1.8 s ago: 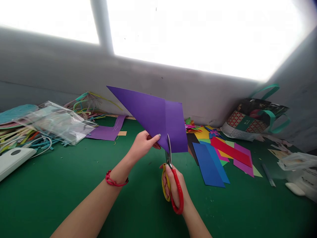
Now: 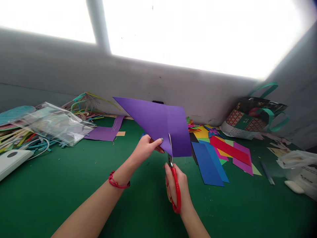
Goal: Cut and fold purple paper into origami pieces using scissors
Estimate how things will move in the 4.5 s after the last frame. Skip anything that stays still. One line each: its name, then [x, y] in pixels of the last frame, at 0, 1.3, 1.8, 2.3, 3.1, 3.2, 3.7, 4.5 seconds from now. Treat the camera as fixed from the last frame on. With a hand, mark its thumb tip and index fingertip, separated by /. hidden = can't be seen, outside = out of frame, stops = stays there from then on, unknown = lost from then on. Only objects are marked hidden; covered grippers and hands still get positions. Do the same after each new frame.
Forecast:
large purple paper sheet: [157, 121] [162, 123] [162, 127] [160, 129] [156, 126] [156, 127] [152, 127] [147, 128]
red and yellow handled scissors: [172, 174] [176, 174] [175, 173] [173, 172] [172, 172] [172, 173] [162, 167] [165, 164]
left hand: [165, 139]/[164, 143] [169, 146]/[170, 151] [169, 146]/[169, 149] [169, 145]/[167, 149] [165, 142]/[166, 141] [165, 142]/[165, 141] [157, 137]/[156, 136] [155, 137]/[156, 135]
right hand: [167, 166]/[165, 173] [170, 167]/[166, 171] [171, 165]/[166, 169] [169, 165]/[164, 168] [166, 164]/[169, 166] [166, 163]/[170, 166] [165, 165]/[162, 160] [171, 161]/[172, 151]

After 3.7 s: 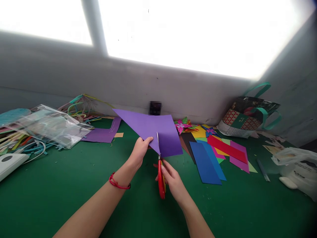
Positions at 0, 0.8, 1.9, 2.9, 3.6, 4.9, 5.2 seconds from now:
large purple paper sheet: [150, 128] [145, 128] [154, 124] [162, 131] [163, 131] [165, 132] [166, 133]
red and yellow handled scissors: [160, 167] [163, 164] [171, 166] [177, 172] [176, 173] [176, 174] [177, 176]
left hand: [154, 137]/[154, 136] [153, 137]/[154, 136] [162, 140]/[162, 143] [172, 148]/[168, 161] [167, 146]/[166, 160] [169, 148]/[166, 161] [170, 149]/[167, 162]
right hand: [163, 165]/[160, 160] [169, 161]/[169, 151] [167, 161]/[169, 152] [170, 161]/[167, 162] [171, 161]/[166, 160] [172, 162]/[167, 160] [173, 163]/[168, 160]

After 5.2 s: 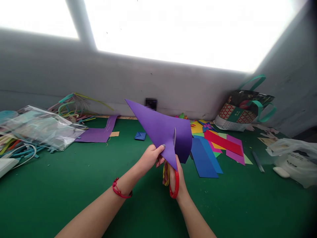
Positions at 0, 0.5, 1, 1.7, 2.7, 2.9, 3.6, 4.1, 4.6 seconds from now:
large purple paper sheet: [161, 130] [160, 130] [160, 130] [164, 133] [163, 133] [163, 133] [161, 134] [159, 134] [163, 138]
red and yellow handled scissors: [173, 172] [173, 172] [172, 172] [173, 174] [173, 174] [173, 174] [176, 173] [174, 177] [174, 183]
left hand: [166, 146]/[162, 159] [166, 146]/[162, 160] [165, 146]/[162, 160] [169, 149]/[165, 162] [168, 149]/[165, 162] [168, 148]/[165, 162] [153, 134]/[152, 139] [156, 136]/[154, 141] [161, 141]/[158, 147]
right hand: [169, 159]/[164, 157] [169, 160]/[164, 157] [169, 159]/[163, 159] [171, 159]/[165, 158] [171, 158]/[165, 161] [171, 158]/[165, 162] [171, 158]/[165, 162] [170, 161]/[166, 160] [174, 156]/[170, 152]

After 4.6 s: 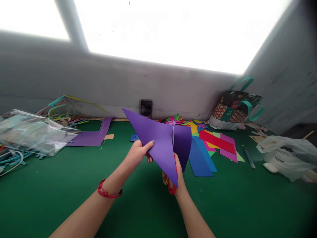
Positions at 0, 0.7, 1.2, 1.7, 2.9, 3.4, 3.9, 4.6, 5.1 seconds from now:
large purple paper sheet: [158, 139] [159, 139] [160, 140] [160, 140] [164, 145] [147, 143] stops
purple paper strip: hidden hidden hidden hidden [185, 150] [165, 179] [165, 179] [165, 179] [166, 174]
red and yellow handled scissors: [170, 184] [170, 184] [170, 185] [170, 185] [167, 186] [177, 163] [159, 165] [188, 151] [191, 156]
left hand: [156, 142]/[153, 149] [157, 143]/[153, 150] [158, 143]/[153, 149] [158, 143]/[153, 150] [162, 147]/[158, 152] [149, 145]/[146, 150] [148, 147]/[146, 150] stops
right hand: [170, 157]/[166, 153] [171, 159]/[166, 157] [171, 158]/[165, 160] [172, 158]/[165, 159] [174, 156]/[168, 160] [179, 153]/[171, 155] [169, 156]/[165, 163] [193, 152]/[195, 145] [177, 159]/[176, 147]

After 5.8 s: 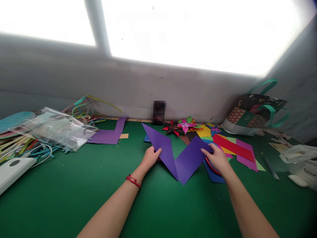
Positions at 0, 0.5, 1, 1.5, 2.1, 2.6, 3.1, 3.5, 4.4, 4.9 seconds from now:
large purple paper sheet: [162, 146] [164, 146] [165, 146] [157, 146] [163, 157] [169, 157] [179, 149] [173, 154] stops
purple paper strip: [192, 159] [206, 146] stops
left hand: [161, 149]/[160, 152] [162, 149]/[160, 153] [163, 150]/[161, 153] [156, 147]/[153, 154] [163, 161]/[160, 171] [162, 159]/[163, 176] [155, 157]/[152, 144] [161, 164]/[163, 148] [162, 161]/[162, 148] [172, 177]/[164, 149]
right hand: [202, 149]/[204, 148] [221, 149]/[226, 149] [215, 154]/[220, 150] [183, 162]/[181, 163] [178, 162]/[175, 158] [184, 157]/[180, 152] [188, 153]/[186, 147] [181, 157]/[179, 148] [177, 162]/[177, 151] [171, 170]/[169, 154]

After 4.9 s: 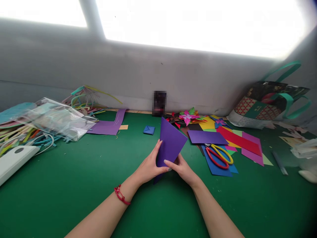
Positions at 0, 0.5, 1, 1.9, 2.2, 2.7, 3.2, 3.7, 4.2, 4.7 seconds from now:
large purple paper sheet: [170, 145] [170, 145] [170, 145] [170, 143] [163, 138] [163, 140] [162, 141] [170, 155] [166, 163] [167, 164]
left hand: [169, 168]/[162, 141] [168, 166]/[161, 141] [168, 165]/[161, 140] [166, 164]/[159, 138] [150, 145]/[157, 143] [147, 142]/[155, 140] [146, 142]/[155, 141] [135, 138]/[155, 141] [145, 145]/[147, 143] [149, 145]/[156, 150]
right hand: [168, 161]/[167, 146] [168, 161]/[169, 145] [168, 160]/[169, 144] [169, 157]/[169, 145] [173, 153]/[172, 146] [178, 149]/[171, 147] [178, 147]/[171, 149] [190, 150]/[188, 147] [186, 147]/[183, 145] [188, 146]/[181, 146]

